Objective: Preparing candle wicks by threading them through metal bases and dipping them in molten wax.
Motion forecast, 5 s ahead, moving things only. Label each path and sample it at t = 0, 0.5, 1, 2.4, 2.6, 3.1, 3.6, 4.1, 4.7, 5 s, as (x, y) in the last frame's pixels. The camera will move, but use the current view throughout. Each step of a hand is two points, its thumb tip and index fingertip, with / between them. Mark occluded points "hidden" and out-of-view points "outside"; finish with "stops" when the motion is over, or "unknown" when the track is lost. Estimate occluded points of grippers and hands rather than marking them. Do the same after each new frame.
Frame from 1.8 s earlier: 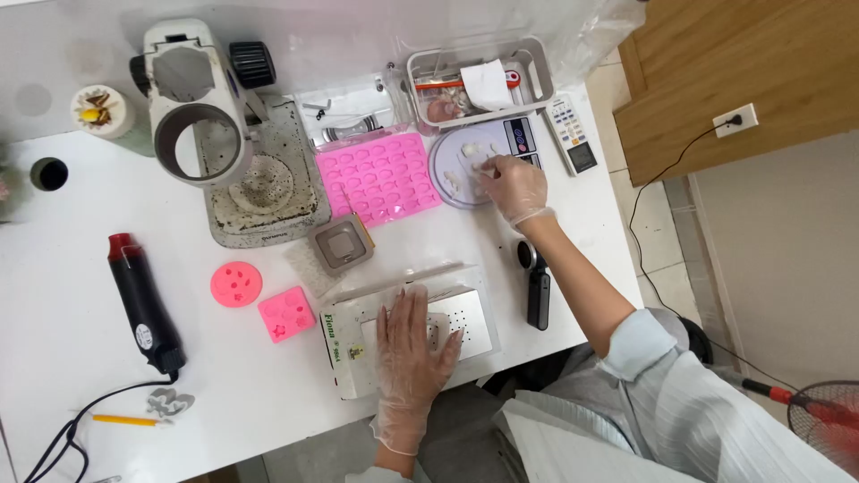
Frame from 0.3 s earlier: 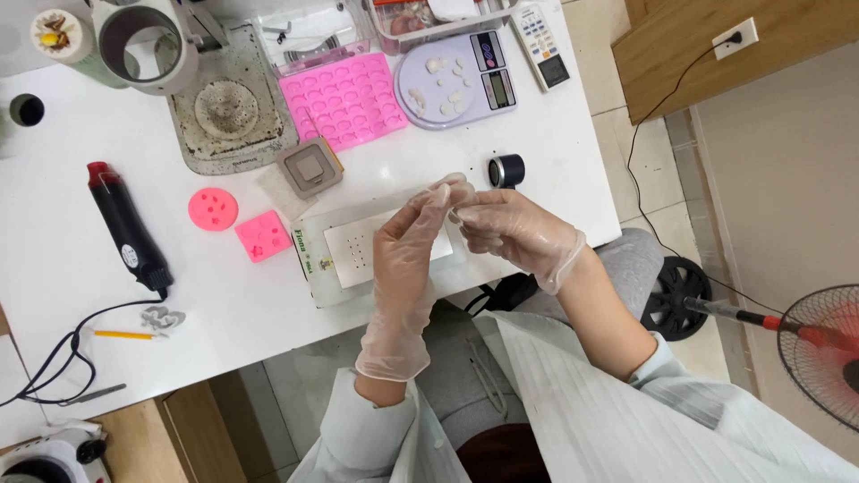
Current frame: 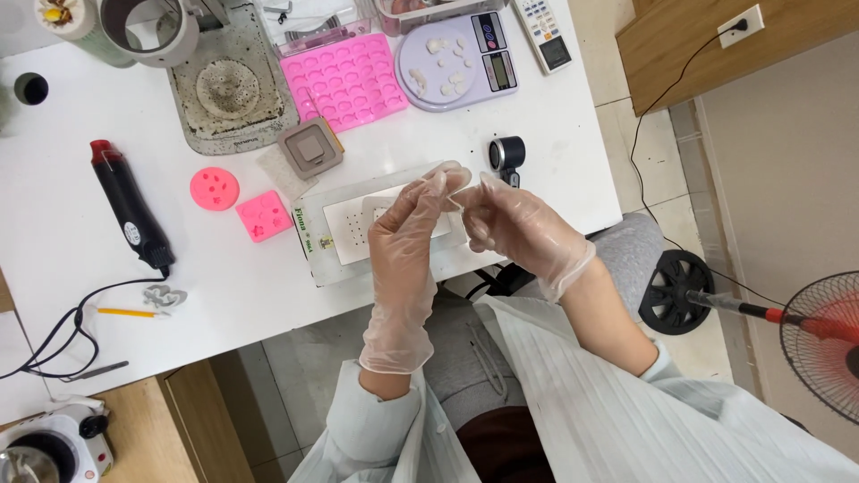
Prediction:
short white candle wick: (455, 203) (463, 226) (453, 234) (480, 232) (481, 236) (477, 233) (476, 229) (507, 209) (475, 203) (476, 215)
light grey square frame mold: (385, 217) (385, 217) (385, 217) (440, 254) (440, 256) (444, 252) (450, 251) (388, 205) (396, 214) (396, 214)
left hand: (437, 188)/(455, 180) (447, 211)/(469, 201) (445, 237)/(450, 217) (436, 246)/(449, 203) (437, 245)/(451, 205) (448, 249)/(450, 202) (462, 245)/(452, 201) (391, 197)/(370, 173) (424, 212)/(426, 193) (468, 229)/(466, 212)
right hand: (491, 174)/(464, 211) (483, 225)/(463, 243) (469, 236)/(459, 238) (509, 245)/(508, 224) (508, 249)/(507, 225) (496, 244)/(500, 222) (491, 245)/(498, 222) (525, 218)/(509, 230) (492, 219)/(494, 209) (479, 231)/(492, 223)

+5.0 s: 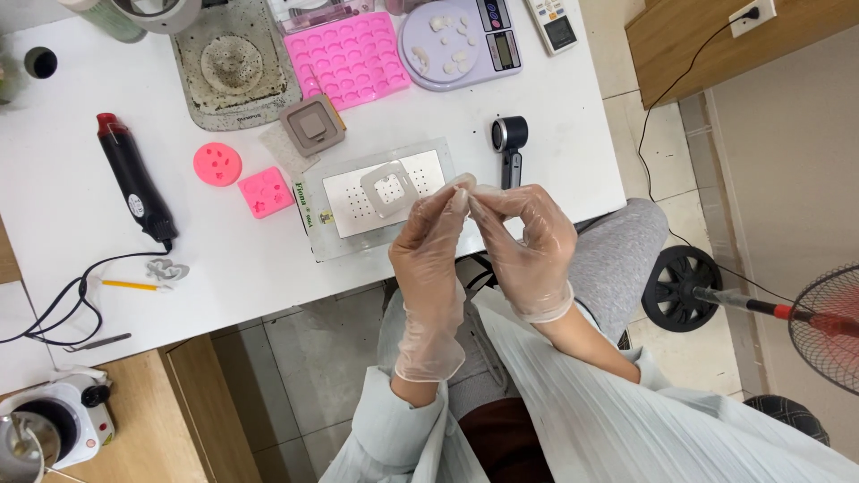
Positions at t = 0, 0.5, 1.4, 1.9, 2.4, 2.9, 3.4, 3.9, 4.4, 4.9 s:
short white candle wick: (467, 190) (448, 204) (451, 204) (439, 209) (437, 203) (436, 206) (442, 206) (436, 206) (436, 207) (433, 215)
left hand: (459, 205)/(458, 188) (432, 206)/(439, 194) (437, 200)/(444, 193) (428, 199)/(437, 203) (416, 203)/(432, 193) (416, 201)/(426, 193) (427, 201)/(435, 192) (419, 201)/(428, 190) (423, 203)/(429, 191) (417, 206)/(426, 199)
right hand: (470, 206)/(482, 196) (454, 217)/(462, 207) (462, 216)/(468, 207) (449, 222)/(449, 208) (451, 219)/(458, 208) (444, 220)/(451, 208) (454, 217)/(457, 217) (443, 223)/(446, 216) stops

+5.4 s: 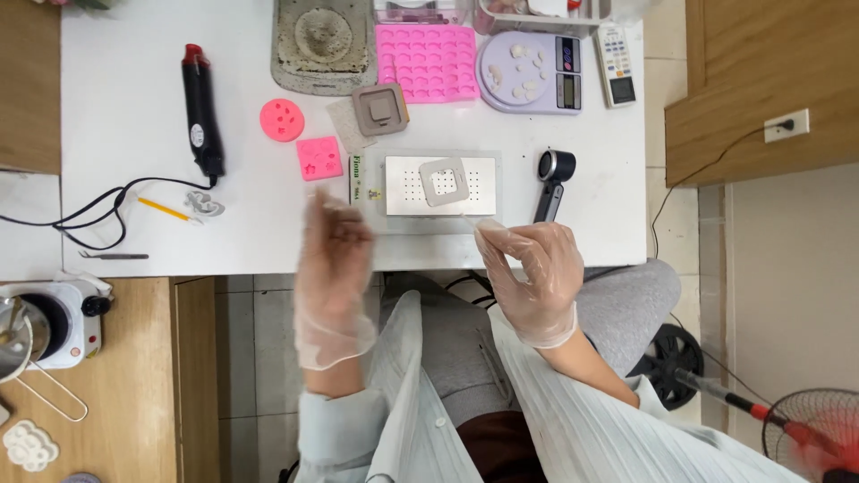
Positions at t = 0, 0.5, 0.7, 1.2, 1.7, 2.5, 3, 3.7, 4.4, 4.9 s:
short white candle wick: (471, 221) (481, 225) (485, 227) (494, 231) (490, 238) (485, 235) (446, 215) stops
left hand: (309, 202)/(321, 190) (52, 341)/outside (255, 253)/(254, 230) (476, 224)/(487, 212) (486, 236)/(491, 226) (468, 214)/(475, 213) (434, 205)/(443, 206) (432, 202)/(444, 203) (430, 207)/(442, 202) (427, 203)/(449, 199)
right hand: (480, 236)/(494, 233) (485, 222)/(496, 220) (480, 219)/(471, 221) (519, 244)/(500, 253) (492, 250)/(495, 242) (639, 264)/(658, 242) (633, 241)/(649, 219) (625, 230)/(633, 218) (639, 207)/(646, 191) (647, 199)/(650, 180)

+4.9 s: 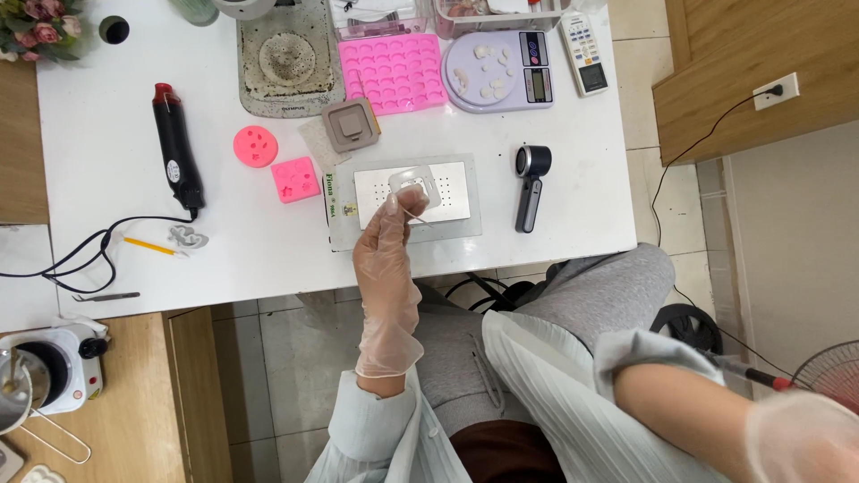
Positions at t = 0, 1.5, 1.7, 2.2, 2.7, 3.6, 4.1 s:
short white candle wick: (413, 216) (496, 219) (496, 223) (494, 232) (495, 245) (477, 252) (468, 247)
left hand: (393, 202)/(416, 196) (485, 233)/(483, 217) (483, 235)/(484, 218) (482, 241)/(486, 227) (479, 257)/(489, 240) (468, 243)/(478, 248) (467, 247)/(470, 254)
right hand: (599, 173)/(602, 153) (498, 227)/(502, 203) (502, 233)/(502, 206) (509, 244)/(504, 224) (507, 254)/(508, 247) (495, 257)/(484, 226) (473, 256)/(484, 249)

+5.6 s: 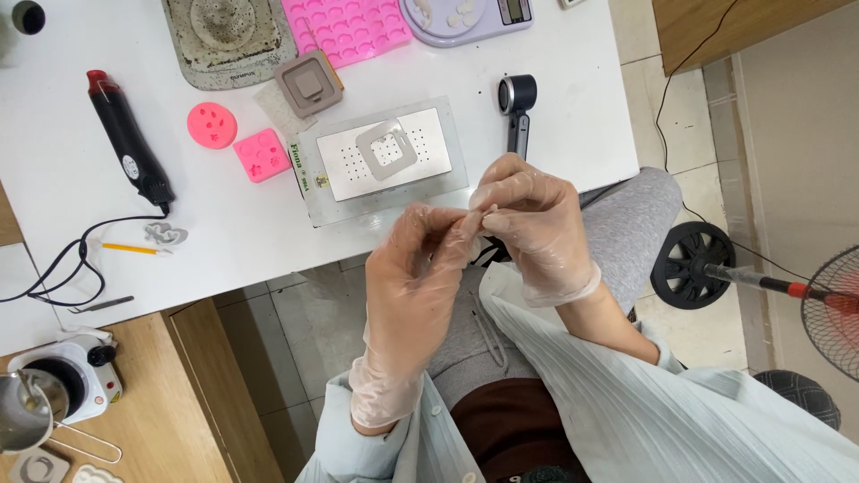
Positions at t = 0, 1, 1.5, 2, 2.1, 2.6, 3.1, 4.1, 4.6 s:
short white candle wick: (485, 213) (482, 200) (481, 211) (485, 215) (481, 208) (456, 191) (450, 194) (440, 201) (437, 197)
left hand: (470, 225)/(471, 225) (464, 221)/(471, 217) (452, 220)/(473, 225) (463, 221)/(482, 229) (466, 220)/(488, 227) (440, 204)/(447, 197) (415, 195)/(444, 185) (430, 190)/(427, 184) (415, 180)/(421, 173)
right hand: (486, 224)/(482, 206) (504, 173)/(476, 191) (492, 219)/(476, 202) (484, 207)/(486, 201) (488, 197)/(488, 199) (480, 209)/(467, 181) (452, 214)/(443, 221) (452, 215)/(453, 218) (453, 210)/(453, 213)

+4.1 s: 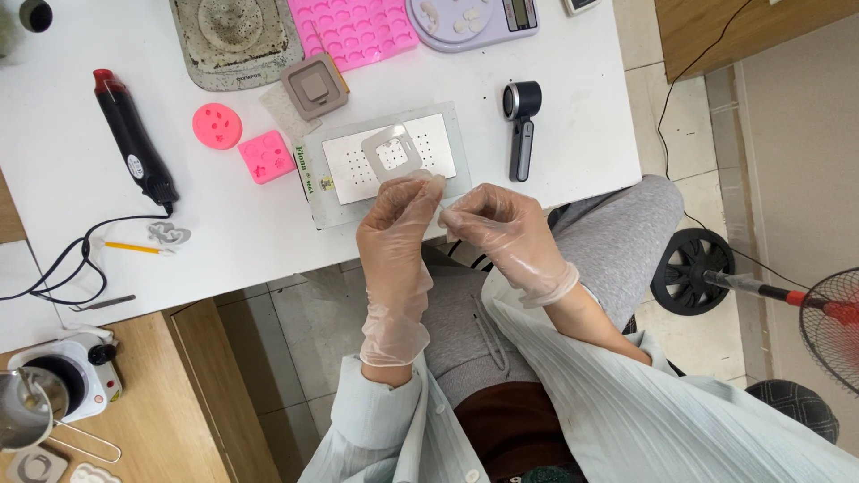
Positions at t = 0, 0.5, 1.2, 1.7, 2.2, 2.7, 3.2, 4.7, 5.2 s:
short white candle wick: (440, 204) (437, 199) (444, 196) (442, 190) (447, 195) (450, 196) (446, 188) (469, 171) hidden
light grey square frame mold: (392, 153) (392, 153) (392, 153) (392, 153) (392, 153) (392, 153) (392, 153) (398, 169) (445, 183)
left hand: (431, 193)/(427, 187) (416, 182)/(422, 175) (426, 180)/(444, 174) (420, 170)/(438, 168) (427, 182)/(446, 180) (429, 185)/(443, 177) (424, 175)/(439, 171) (410, 178)/(398, 141) (445, 188)/(447, 152)
right hand: (452, 218)/(453, 221) (453, 213)/(453, 216) (461, 209)/(454, 216) (460, 208)/(459, 218) (467, 209)/(458, 217) (470, 208)/(462, 215) (464, 208)/(463, 213) (482, 181)/(479, 169) (482, 186)/(486, 161)

